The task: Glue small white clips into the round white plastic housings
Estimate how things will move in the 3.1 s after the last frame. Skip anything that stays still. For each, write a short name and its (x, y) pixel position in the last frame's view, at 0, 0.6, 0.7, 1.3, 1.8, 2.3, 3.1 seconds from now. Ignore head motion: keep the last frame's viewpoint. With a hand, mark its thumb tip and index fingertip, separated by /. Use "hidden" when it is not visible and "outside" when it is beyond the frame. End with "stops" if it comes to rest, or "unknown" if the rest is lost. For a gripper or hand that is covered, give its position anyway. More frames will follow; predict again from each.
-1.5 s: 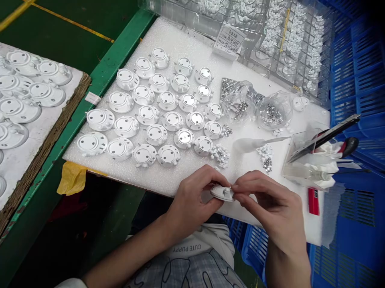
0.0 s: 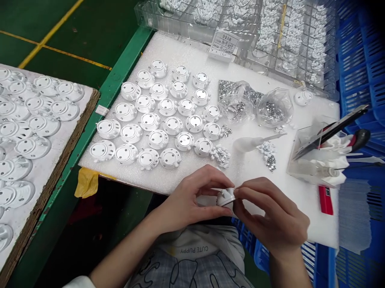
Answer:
translucent glue bottle: (242, 150) (242, 150) (242, 150) (321, 167) (300, 181) (288, 178) (288, 177)
left hand: (237, 216)/(236, 192) (237, 227)/(237, 197) (237, 227)/(237, 198) (225, 184)/(228, 187) (229, 182)/(226, 184) stops
right hand: (238, 197)/(229, 196) (240, 202)/(244, 200) (251, 181)/(259, 175) (338, 165)/(308, 160) (287, 166)/(296, 195) (282, 162)/(290, 192) (280, 161)/(290, 192)

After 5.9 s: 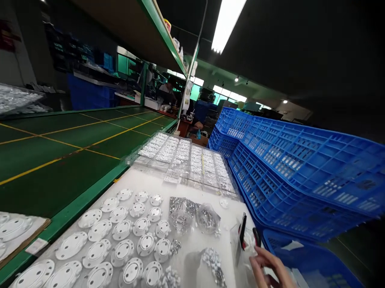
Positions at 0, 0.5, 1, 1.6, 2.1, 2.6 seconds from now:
thin metal needle tool: hidden hidden (270, 277) (270, 286) outside outside

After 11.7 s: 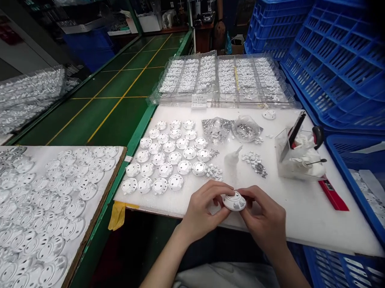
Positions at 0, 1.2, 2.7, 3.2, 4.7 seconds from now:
round white plastic housing: (234, 201) (233, 200) (230, 195) (230, 195) (204, 198)
left hand: (233, 205)/(236, 196) (237, 206)/(230, 187) (227, 196)/(226, 192) (228, 196)/(226, 192) (206, 204)/(208, 186)
right hand: (235, 195)/(233, 195) (234, 198)/(228, 196) (236, 197)/(234, 188) (236, 195)/(236, 191) (236, 192)/(237, 186)

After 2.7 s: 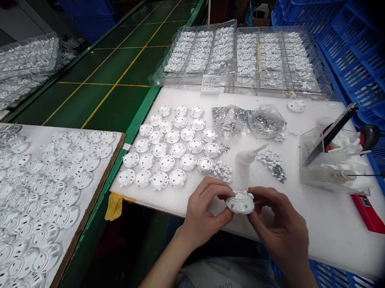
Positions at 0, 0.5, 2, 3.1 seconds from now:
round white plastic housing: (240, 202) (241, 202) (208, 202) (194, 181)
left hand: (237, 204)/(237, 199) (239, 204)/(237, 199) (210, 208)/(215, 190) (185, 190)/(200, 178)
right hand: (246, 204)/(246, 194) (247, 202)/(248, 198) (247, 199)/(247, 190) (245, 198)/(237, 198)

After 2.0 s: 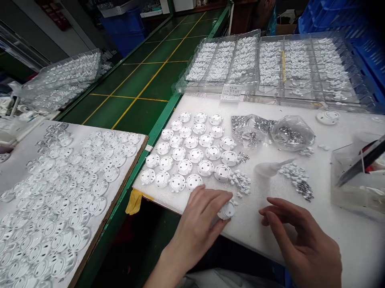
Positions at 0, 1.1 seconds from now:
round white plastic housing: (226, 210) (211, 186)
left hand: (226, 216)/(234, 198) (201, 194)/(217, 185)
right hand: (268, 213)/(267, 203) (265, 211)/(256, 210)

